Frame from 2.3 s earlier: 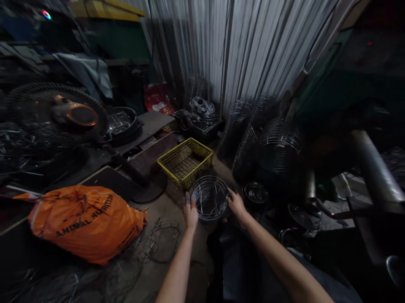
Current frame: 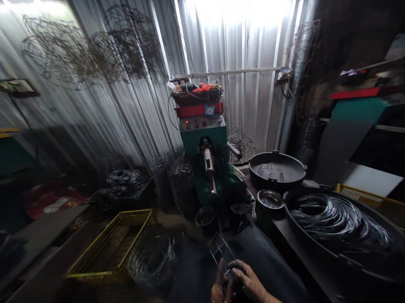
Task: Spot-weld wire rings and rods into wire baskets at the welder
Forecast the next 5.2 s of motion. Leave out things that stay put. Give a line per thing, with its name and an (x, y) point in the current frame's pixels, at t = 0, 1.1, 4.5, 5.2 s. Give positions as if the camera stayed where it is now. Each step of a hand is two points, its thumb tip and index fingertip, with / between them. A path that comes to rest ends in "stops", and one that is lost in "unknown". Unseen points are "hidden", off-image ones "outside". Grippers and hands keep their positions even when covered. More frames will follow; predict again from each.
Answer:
round wire basket: (223, 255) (224, 257) (216, 218) (210, 226)
U-shaped wire handle: hidden hidden (275, 183) (223, 224)
left hand: (230, 277)/(222, 260) (232, 279)/(225, 258) (212, 210)/(212, 212) (214, 224)/(212, 221)
right hand: (234, 270)/(229, 268) (241, 266)/(232, 271) (275, 181)/(271, 181) (222, 224)/(223, 228)

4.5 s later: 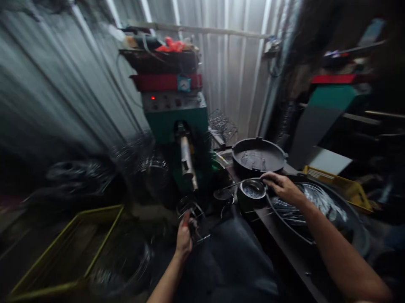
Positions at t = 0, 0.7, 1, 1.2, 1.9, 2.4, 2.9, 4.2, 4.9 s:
round wire basket: (195, 223) (188, 236) (181, 238) (178, 230) (182, 208) (183, 203) stops
U-shaped wire handle: (263, 183) (203, 231) (211, 208) (205, 207) (200, 193) (200, 192) (199, 190) (205, 197) (201, 192)
left hand: (190, 215)/(191, 216) (193, 235)/(190, 228) (194, 241)/(190, 240) (193, 228)/(189, 228) (191, 213)/(190, 214) (193, 208)/(192, 208) (193, 206)/(191, 206) (194, 204)/(192, 205) (189, 200)/(188, 203)
right hand: (263, 181)/(259, 180) (203, 231)/(204, 233) (219, 200)/(217, 199) (215, 201)/(214, 201) (206, 189)/(205, 191) (205, 187)/(205, 188) (204, 185)/(204, 187) (201, 216)/(199, 212) (206, 191)/(205, 191)

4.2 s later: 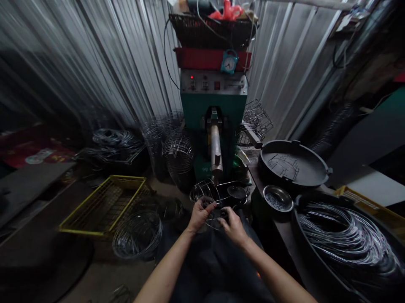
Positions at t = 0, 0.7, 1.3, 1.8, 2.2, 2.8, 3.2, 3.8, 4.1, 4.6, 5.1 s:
round wire basket: (208, 202) (207, 198) (207, 198) (206, 196) (207, 195) (198, 217) (196, 235) (206, 204) (207, 198) stops
U-shaped wire handle: (228, 198) (225, 191) (224, 190) (223, 187) (224, 187) (227, 210) (227, 225) (226, 194) (225, 189) (225, 187) (228, 186)
left hand: (216, 203)/(213, 202) (212, 197)/(210, 199) (212, 194)/(209, 195) (211, 190)/(209, 192) (211, 189)/(209, 191) (200, 223)/(197, 224) (203, 252)/(200, 250) (215, 211)/(214, 211) (216, 206)/(215, 205) (218, 202)/(216, 202) (216, 202)/(214, 202)
right hand: (221, 217)/(219, 212) (230, 191)/(229, 191) (229, 187)/(229, 187) (229, 184)/(228, 185) (228, 184)/(228, 185) (244, 214)/(241, 209) (245, 217)/(245, 218) (233, 187)/(234, 187) (231, 181)/(234, 182) (231, 179)/(233, 180) (235, 179)/(234, 176)

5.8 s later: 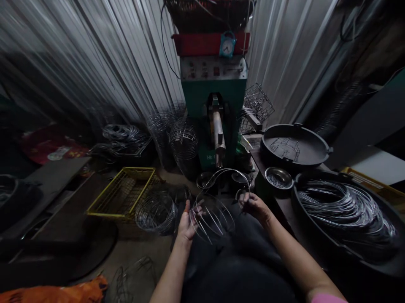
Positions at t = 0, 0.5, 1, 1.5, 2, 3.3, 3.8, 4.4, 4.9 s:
round wire basket: (212, 220) (223, 222) (220, 220) (219, 207) (214, 200) (215, 176) (213, 174) (215, 174) (217, 175)
U-shaped wire handle: (233, 171) (234, 191) (237, 193) (237, 189) (235, 181) (230, 161) (229, 158) (230, 158) (232, 156)
left hand: (190, 201)/(201, 202) (220, 230)/(217, 213) (226, 230)/(223, 225) (228, 218)/(223, 210) (225, 213)/(220, 206) (225, 180)/(220, 178) (224, 177)/(219, 175) stops
right hand: (250, 202)/(245, 202) (234, 188)/(232, 185) (230, 198)/(229, 200) (238, 190)/(239, 189) (234, 181)/(236, 181) (229, 160)/(230, 161) (227, 158)/(230, 159) (227, 158)/(230, 160) (228, 161)/(227, 161)

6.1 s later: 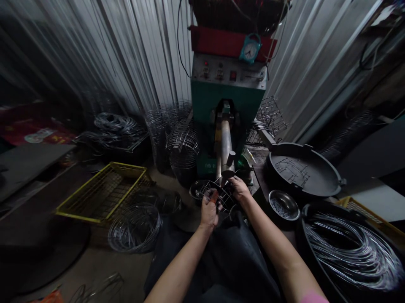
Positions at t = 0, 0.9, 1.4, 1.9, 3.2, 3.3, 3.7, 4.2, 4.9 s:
round wire basket: (216, 194) (213, 211) (196, 272) outside outside outside (210, 294) (215, 294) (219, 276)
U-shaped wire handle: (234, 177) (239, 186) (230, 222) (214, 222) (216, 233) (215, 234) (215, 205) (220, 206) (218, 194)
left hand: (218, 191)/(215, 191) (212, 211)/(210, 208) (161, 263)/(174, 248) (198, 230)/(201, 213) (192, 288)/(195, 265) (191, 285)/(193, 259) (201, 211)/(205, 200) (206, 212)/(210, 203) (207, 203)/(217, 195)
right hand: (227, 176)/(227, 177) (229, 194)/(228, 197) (249, 236)/(248, 229) (221, 240)/(228, 240) (217, 239)/(219, 240) (219, 241)/(217, 240) (233, 221)/(228, 218) (230, 211)/(227, 211) (230, 201)/(224, 192)

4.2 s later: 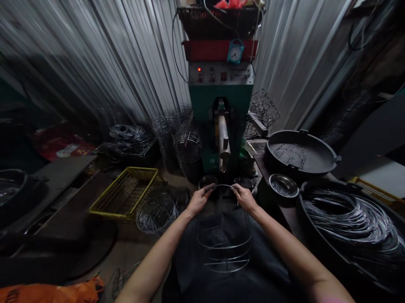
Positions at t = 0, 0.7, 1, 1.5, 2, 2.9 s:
round wire basket: (225, 248) (227, 238) (228, 230) (230, 225) (229, 226) (211, 206)
U-shaped wire handle: (223, 185) (221, 178) (223, 172) (222, 171) (222, 172) (216, 185)
left hand: (212, 190)/(215, 184) (212, 185)/(220, 178) (214, 180)/(221, 174) (213, 178)/(221, 175) (216, 175)/(220, 174) (217, 196)/(216, 194)
right hand: (232, 188)/(230, 190) (232, 182)/(226, 176) (231, 176)/(227, 174) (230, 175)/(227, 175) (229, 174)/(227, 176) (272, 234)/(269, 225)

